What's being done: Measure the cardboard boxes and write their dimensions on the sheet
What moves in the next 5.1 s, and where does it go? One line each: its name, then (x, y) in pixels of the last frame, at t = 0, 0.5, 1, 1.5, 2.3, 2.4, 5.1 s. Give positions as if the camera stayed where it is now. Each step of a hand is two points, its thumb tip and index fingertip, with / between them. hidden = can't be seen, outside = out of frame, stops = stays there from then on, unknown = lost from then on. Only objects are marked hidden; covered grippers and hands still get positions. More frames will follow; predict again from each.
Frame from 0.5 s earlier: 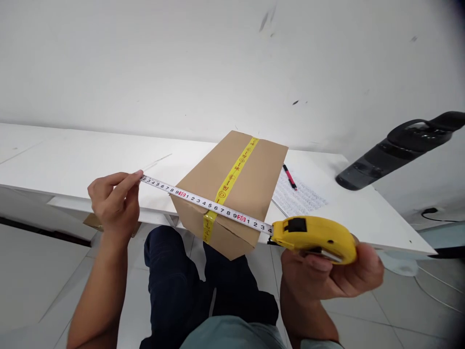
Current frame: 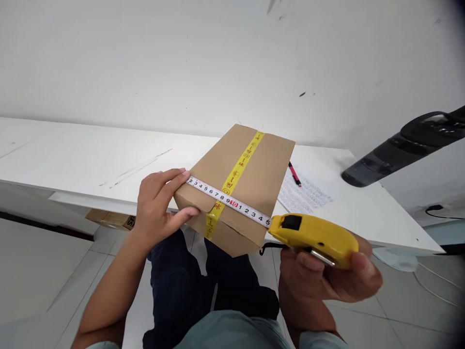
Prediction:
cardboard box with yellow tape: (234, 186) (233, 186) (233, 179) (233, 179) (184, 159) (183, 157) (207, 147)
yellow tape measure: (327, 220) (338, 203) (334, 208) (307, 267) (295, 240) (294, 239) (178, 125)
left hand: (195, 213)/(190, 175) (192, 205)/(182, 179) (160, 202)/(163, 199) (298, 292)/(308, 305) (274, 194)/(256, 170) (272, 192)/(254, 170) (249, 196)/(235, 162)

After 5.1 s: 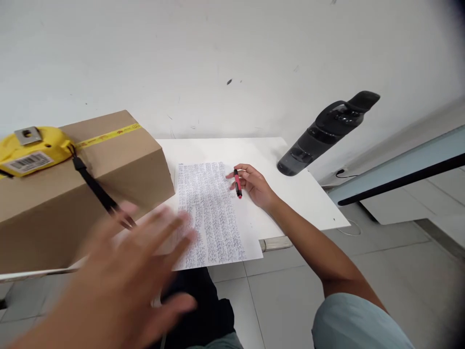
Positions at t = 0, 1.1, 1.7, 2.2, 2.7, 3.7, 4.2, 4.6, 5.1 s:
yellow tape measure: (33, 150) (33, 150) (33, 150) (33, 150) (33, 150) (33, 150) (33, 150) (33, 150) (20, 182)
red and black pen: (238, 183) (259, 185) (260, 185) (260, 184) (261, 185) (268, 187) (232, 179) (227, 178) (220, 177)
left hand: (157, 257)/(144, 197) (219, 246)/(214, 224) (219, 245)/(214, 224) (219, 246)/(215, 225) (219, 246)/(215, 225) (218, 252)/(216, 232) (129, 257)/(131, 238) (42, 339)/(38, 313) outside
right hand: (239, 174)/(235, 169) (229, 189)/(244, 199) (229, 189)/(247, 198) (230, 189)/(248, 196) (229, 188)/(249, 196) (238, 179)/(245, 188) (246, 180)/(243, 171) (130, 210)/(127, 188) outside/(30, 165)

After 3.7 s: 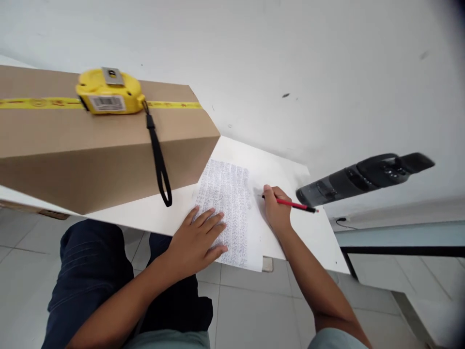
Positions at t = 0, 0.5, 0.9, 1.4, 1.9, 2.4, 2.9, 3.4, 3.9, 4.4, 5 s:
yellow tape measure: (110, 91) (110, 91) (110, 91) (115, 111) outside (240, 117) (225, 121) (229, 135) (263, 180) (160, 217) (165, 178)
red and black pen: (291, 204) (251, 184) (250, 182) (248, 178) stops
left hand: (226, 248)/(226, 228) (151, 221)/(154, 204) (66, 267)/(68, 242) outside unknown
right hand: (261, 186)/(264, 197) (265, 190)/(263, 181) (181, 177)/(181, 155) (51, 129)/(94, 97) unknown

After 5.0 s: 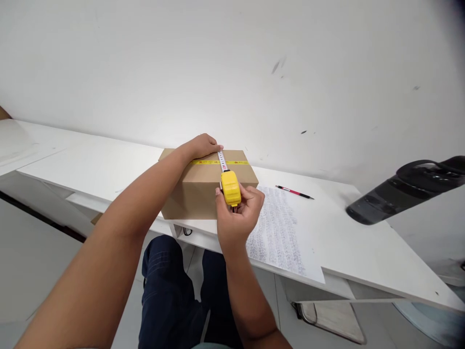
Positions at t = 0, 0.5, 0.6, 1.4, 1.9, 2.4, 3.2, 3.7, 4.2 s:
cardboard box with yellow tape: (207, 184) (207, 184) (207, 184) (207, 184) (208, 191) (208, 198) (204, 188) (201, 196) (195, 192)
yellow tape measure: (230, 189) (258, 194) (264, 201) (221, 263) (262, 213) (277, 204) (265, 203) (258, 206) (230, 266)
left hand: (223, 150)/(212, 154) (213, 133)/(209, 143) (200, 143)/(197, 150) (175, 258)/(181, 257) (159, 223)/(151, 203) (156, 209)/(147, 190) (194, 232)/(177, 198) (184, 235)/(162, 201) (202, 285)/(207, 285)
right hand: (220, 190)/(235, 187) (244, 201)/(259, 194) (253, 208)/(269, 200) (226, 268)/(226, 254) (269, 214)/(262, 205) (288, 203)/(274, 196) (281, 193)/(265, 189) (271, 196)/(253, 199) (239, 315)/(225, 251)

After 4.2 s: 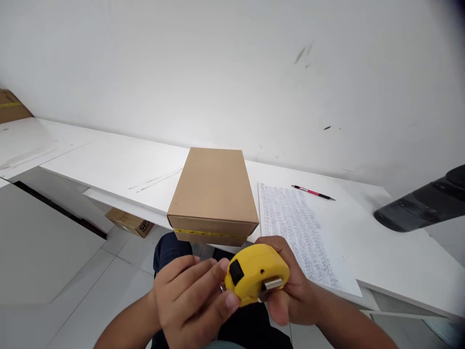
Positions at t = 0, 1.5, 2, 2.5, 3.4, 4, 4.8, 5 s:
yellow tape measure: (256, 273) (297, 217) (283, 302) (275, 298) (289, 222) stops
red and black pen: (313, 192) (313, 192) (313, 192) (313, 192) (423, 205) (369, 211) stops
left hand: (224, 290)/(230, 292) (185, 221)/(185, 215) (295, 343)/(280, 275) (291, 321)/(297, 307) (298, 213)/(290, 221) (299, 221)/(289, 224) stops
right hand: (275, 334)/(250, 257) (299, 223)/(288, 207) (293, 305)/(269, 307) (350, 201)/(348, 196) (404, 185)/(356, 196) (325, 208)/(345, 222) (325, 207)/(346, 223) (326, 207)/(348, 223)

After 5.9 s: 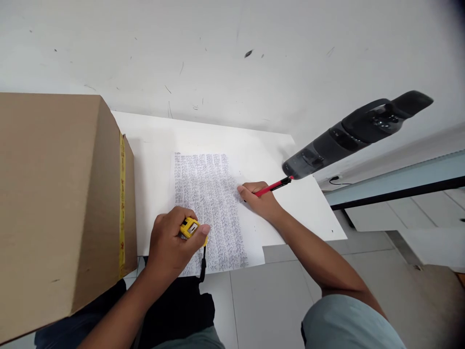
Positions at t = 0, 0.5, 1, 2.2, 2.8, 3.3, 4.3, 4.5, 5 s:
yellow tape measure: (191, 229) (194, 233) (206, 263) hidden (115, 328) (75, 338) hidden outside (146, 317)
left hand: (202, 223)/(195, 226) (202, 226)/(196, 230) (222, 271)/(211, 248) unknown
right hand: (236, 187)/(256, 199) (235, 189)/(254, 202) (250, 165)/(252, 175) unknown

